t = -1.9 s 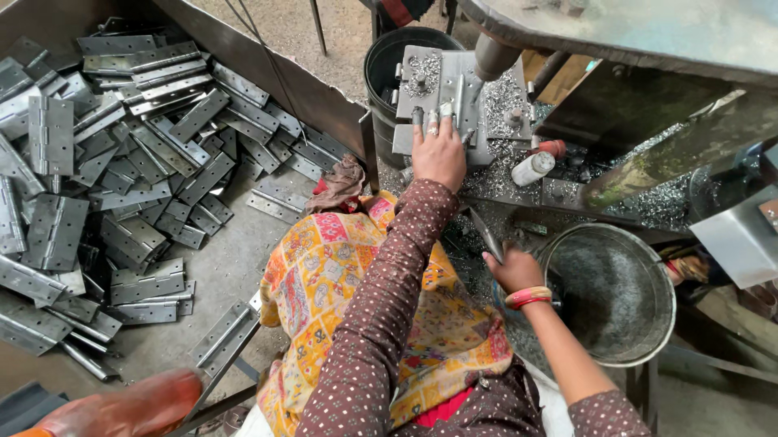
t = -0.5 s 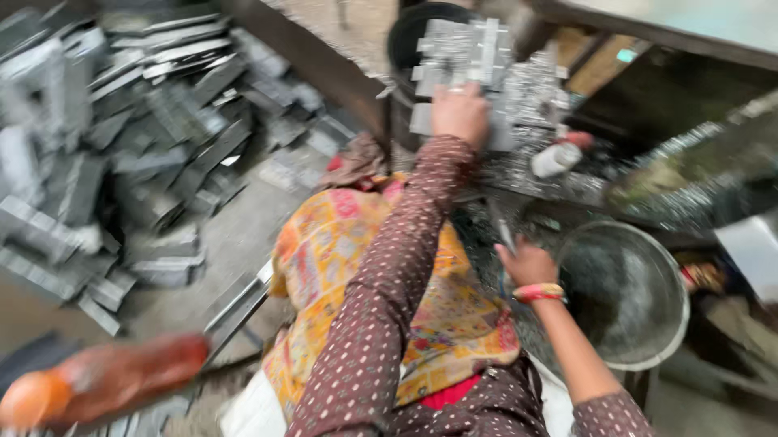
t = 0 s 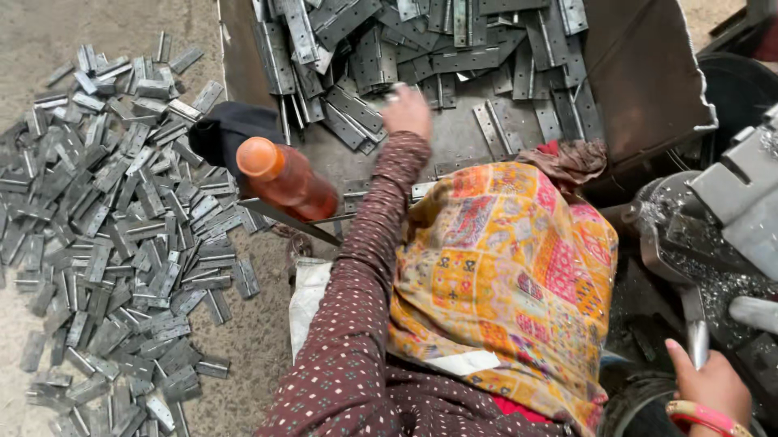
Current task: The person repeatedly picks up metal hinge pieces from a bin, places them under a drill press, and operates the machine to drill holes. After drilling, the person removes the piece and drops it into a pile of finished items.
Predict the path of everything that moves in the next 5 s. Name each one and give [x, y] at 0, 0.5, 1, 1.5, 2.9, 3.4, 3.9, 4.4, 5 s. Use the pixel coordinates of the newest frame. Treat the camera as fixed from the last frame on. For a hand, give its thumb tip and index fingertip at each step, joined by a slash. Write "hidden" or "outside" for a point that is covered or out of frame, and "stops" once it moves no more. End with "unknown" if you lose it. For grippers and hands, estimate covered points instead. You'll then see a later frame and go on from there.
steel hinge: [357, 112] [385, 131] [451, 149] [734, 226] outside outside outside outside outside
drill press metal lever handle: [695, 334] [709, 333] [702, 330] [683, 332] [668, 337] [695, 337] [692, 339] [667, 331] [664, 333]
left hand: [415, 103]/[411, 101] [377, 130]/[357, 98] [441, 145]/[449, 127] [695, 252]/[719, 247] [759, 237]/[752, 229] [770, 241]/[758, 235] outside/[770, 231] outside/[772, 209] [777, 209]/[765, 209]
right hand: [670, 340]/[689, 374] [680, 343]/[705, 375] [673, 338]/[700, 365] [662, 349]/[682, 372] [654, 350]/[672, 364] [666, 350]/[689, 372] [666, 354]/[690, 377] [647, 348]/[662, 370] [641, 347]/[655, 368]

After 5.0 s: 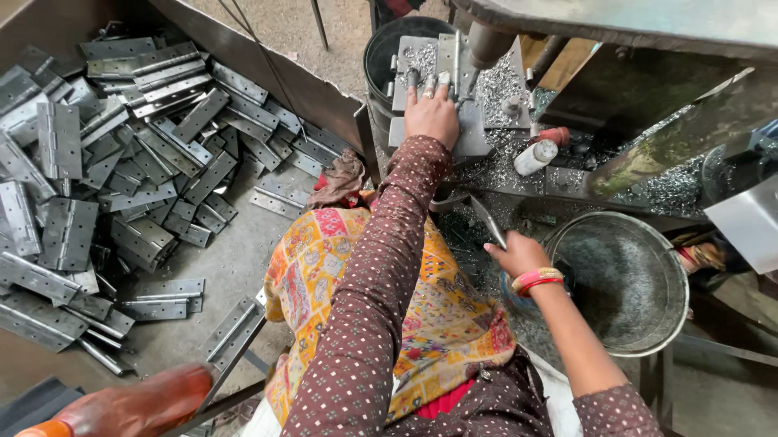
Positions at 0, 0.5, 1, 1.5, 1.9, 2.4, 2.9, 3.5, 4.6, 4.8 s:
steel hinge: [456, 64] [471, 153] [429, 107] [456, 114] [464, 118] [462, 101] [462, 106] [467, 82] hidden hidden
steel hinge: [142, 242] [142, 242] [142, 242] [142, 242] [142, 242] [142, 242] [142, 242] [142, 242] [160, 222] [204, 221]
drill press metal lever handle: [487, 222] [510, 214] [503, 210] [502, 208] [492, 217] [502, 207] [494, 220] [494, 220] [522, 207] [525, 204]
left hand: [448, 106]/[447, 108] [476, 179]/[473, 171] [465, 132]/[465, 105] [451, 156]/[449, 147] [459, 158]/[455, 151] [457, 141]/[455, 140] [456, 143]/[454, 138] [462, 130]/[461, 130] [186, 221]/[170, 210] [190, 237]/[182, 226]
right hand: [484, 245]/[506, 248] [515, 204]/[541, 191] [515, 201]/[541, 190] [514, 204]/[537, 193] [493, 232]/[525, 216] [497, 235]/[525, 233] [495, 244]/[518, 243] [495, 242]/[521, 243] [517, 228]/[543, 234] [520, 226]/[549, 235]

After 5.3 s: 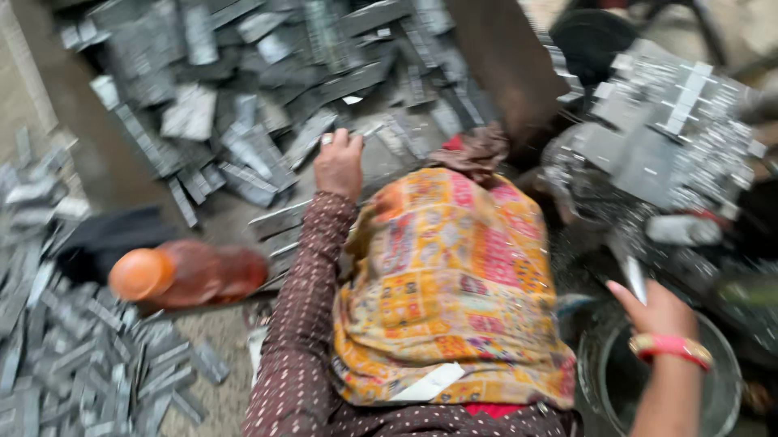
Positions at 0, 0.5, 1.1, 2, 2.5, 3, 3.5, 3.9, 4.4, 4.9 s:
steel hinge: [356, 136] [703, 171] [738, 180] [734, 153] [755, 142] [755, 123] [740, 202] outside [714, 182] [733, 191]
drill press metal lever handle: [632, 272] [625, 269] [609, 270] [603, 274] [602, 277] [596, 284] [636, 277] [636, 279] [638, 276] [595, 283]
left hand: [360, 148]/[361, 145] [643, 194]/[658, 168] [647, 199]/[644, 189] [648, 182]/[639, 179] [665, 177]/[660, 171] [667, 153]/[658, 153] [634, 228]/[632, 218] [697, 217]/[704, 210] [629, 197]/[627, 161] [644, 194]/[643, 181]
right hand: [615, 287]/[637, 307] [615, 289]/[635, 303] [599, 294]/[618, 307] [593, 296]/[611, 308] [584, 300]/[600, 313] [584, 301]/[600, 315] [658, 282]/[683, 285] [662, 281]/[693, 287] [658, 283]/[688, 285] [584, 299]/[607, 310]

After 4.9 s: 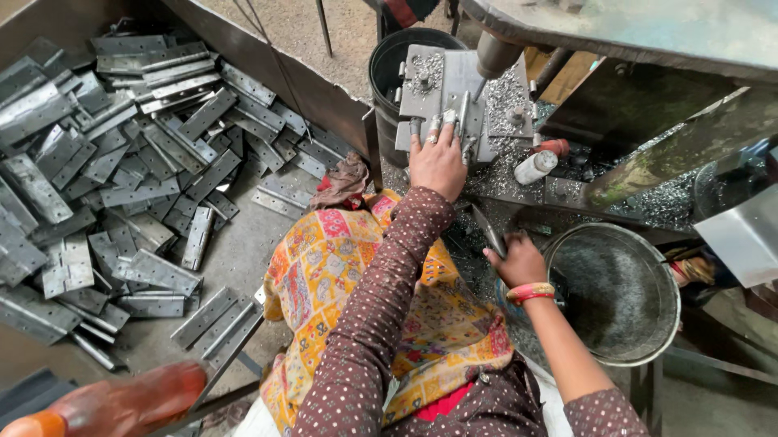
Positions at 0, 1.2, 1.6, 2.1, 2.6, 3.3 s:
steel hinge: [462, 124] [463, 81] [464, 76] [432, 72] stops
steel hinge: hidden hidden hidden hidden [132, 261] [239, 186]
drill press metal lever handle: [486, 229] [489, 224] [499, 210] [487, 224] [505, 209] [502, 216]
left hand: [456, 147]/[453, 137] [465, 125]/[463, 122] [461, 127]/[459, 123] [437, 129]/[435, 127] [153, 253]/[141, 255] [252, 205]/[232, 186]
right hand: [485, 248]/[508, 246] [489, 243]/[513, 243] [496, 238]/[522, 235] [480, 244]/[502, 242] [502, 232]/[530, 242] [499, 237]/[522, 238]

